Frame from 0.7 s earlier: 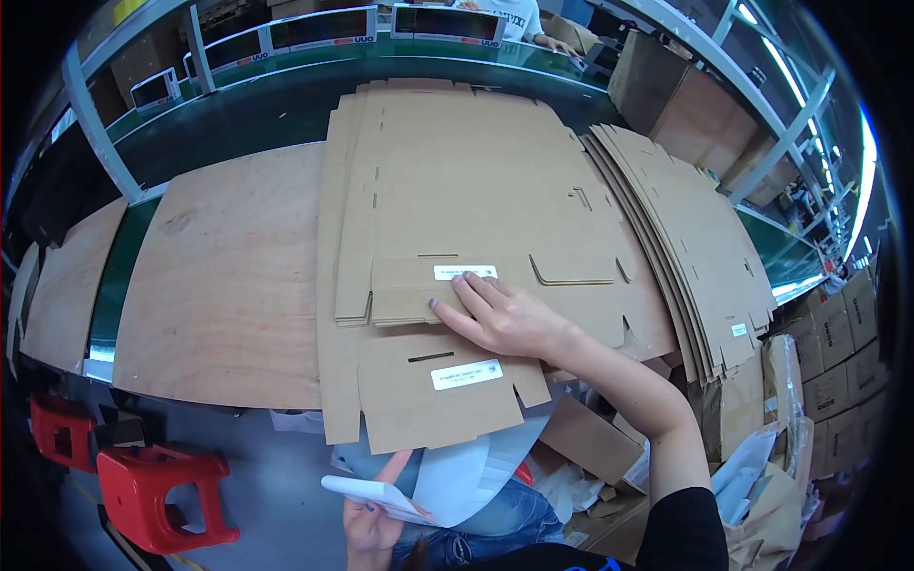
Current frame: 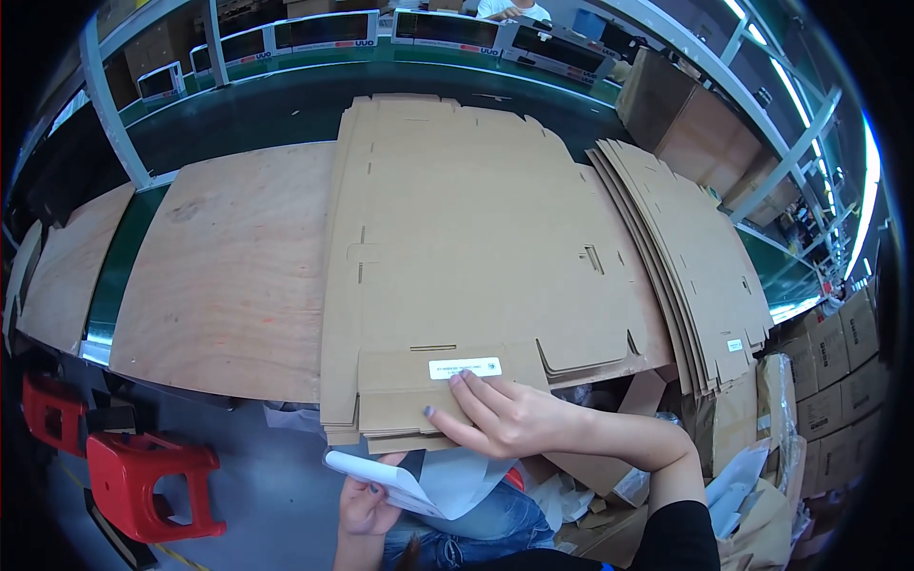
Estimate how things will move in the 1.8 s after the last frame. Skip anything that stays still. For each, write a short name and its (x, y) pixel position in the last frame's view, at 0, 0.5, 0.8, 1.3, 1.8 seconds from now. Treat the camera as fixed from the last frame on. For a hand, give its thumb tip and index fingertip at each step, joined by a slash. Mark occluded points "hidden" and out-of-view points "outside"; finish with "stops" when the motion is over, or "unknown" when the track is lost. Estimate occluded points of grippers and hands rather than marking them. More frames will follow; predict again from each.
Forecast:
stack of flat cardboard box blanks with white labels: (471, 250) (473, 256) (488, 242) (504, 252) (506, 251)
white label sheet with trailing backing paper: (403, 484) (413, 492) (440, 525) (429, 508) (439, 469)
left hand: (373, 495)/(389, 457) (386, 496)/(396, 468) (402, 536)/(430, 528) (393, 518)/(412, 507) (408, 477)/(423, 448)
right hand: (462, 416)/(445, 403) (471, 424)/(450, 406) (551, 404)/(531, 382) (599, 439)/(613, 413) (559, 422)/(555, 397)

